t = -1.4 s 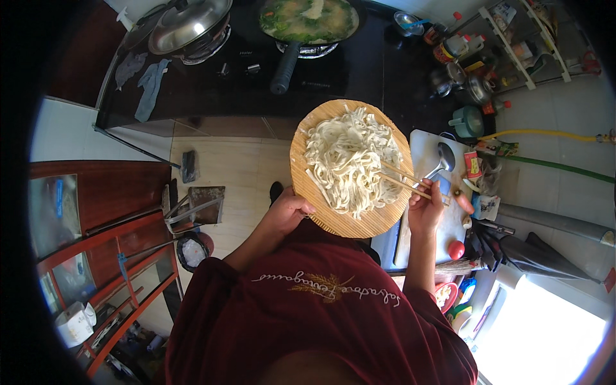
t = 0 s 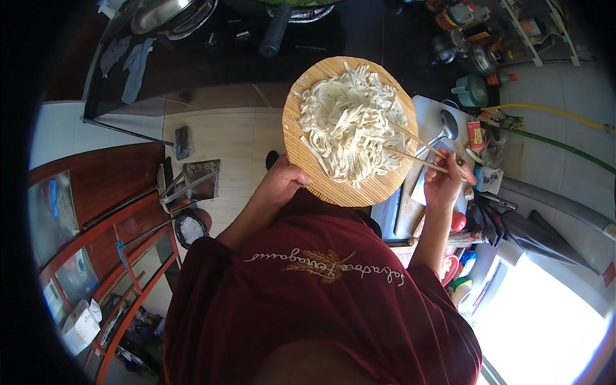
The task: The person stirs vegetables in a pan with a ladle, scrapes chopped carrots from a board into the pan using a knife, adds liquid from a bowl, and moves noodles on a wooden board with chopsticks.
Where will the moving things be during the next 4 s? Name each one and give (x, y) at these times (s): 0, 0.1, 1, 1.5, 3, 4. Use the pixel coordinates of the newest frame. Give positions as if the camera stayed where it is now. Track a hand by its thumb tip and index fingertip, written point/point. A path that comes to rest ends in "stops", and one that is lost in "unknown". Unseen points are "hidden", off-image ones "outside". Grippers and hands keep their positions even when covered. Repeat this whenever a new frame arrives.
round bamboo board: (350, 132) (350, 131) (351, 133) (350, 125) (362, 112) (355, 107)
pile of raw white noodles: (352, 123) (352, 124) (353, 126) (352, 118) (369, 111) (366, 117)
pair of long wooden chopsticks: (424, 152) (419, 154) (441, 154) (406, 140) (469, 131) (492, 162)
left hand: (305, 175)/(318, 157) (305, 176)/(319, 157) (304, 177)/(317, 151) (312, 176)/(323, 153) (329, 196)/(324, 146) (323, 180)/(323, 138)
right hand: (456, 154)/(442, 151) (445, 150)/(430, 146) (471, 153)/(456, 148) (438, 139)/(424, 137) (500, 123)/(484, 125) (550, 191)/(529, 169)

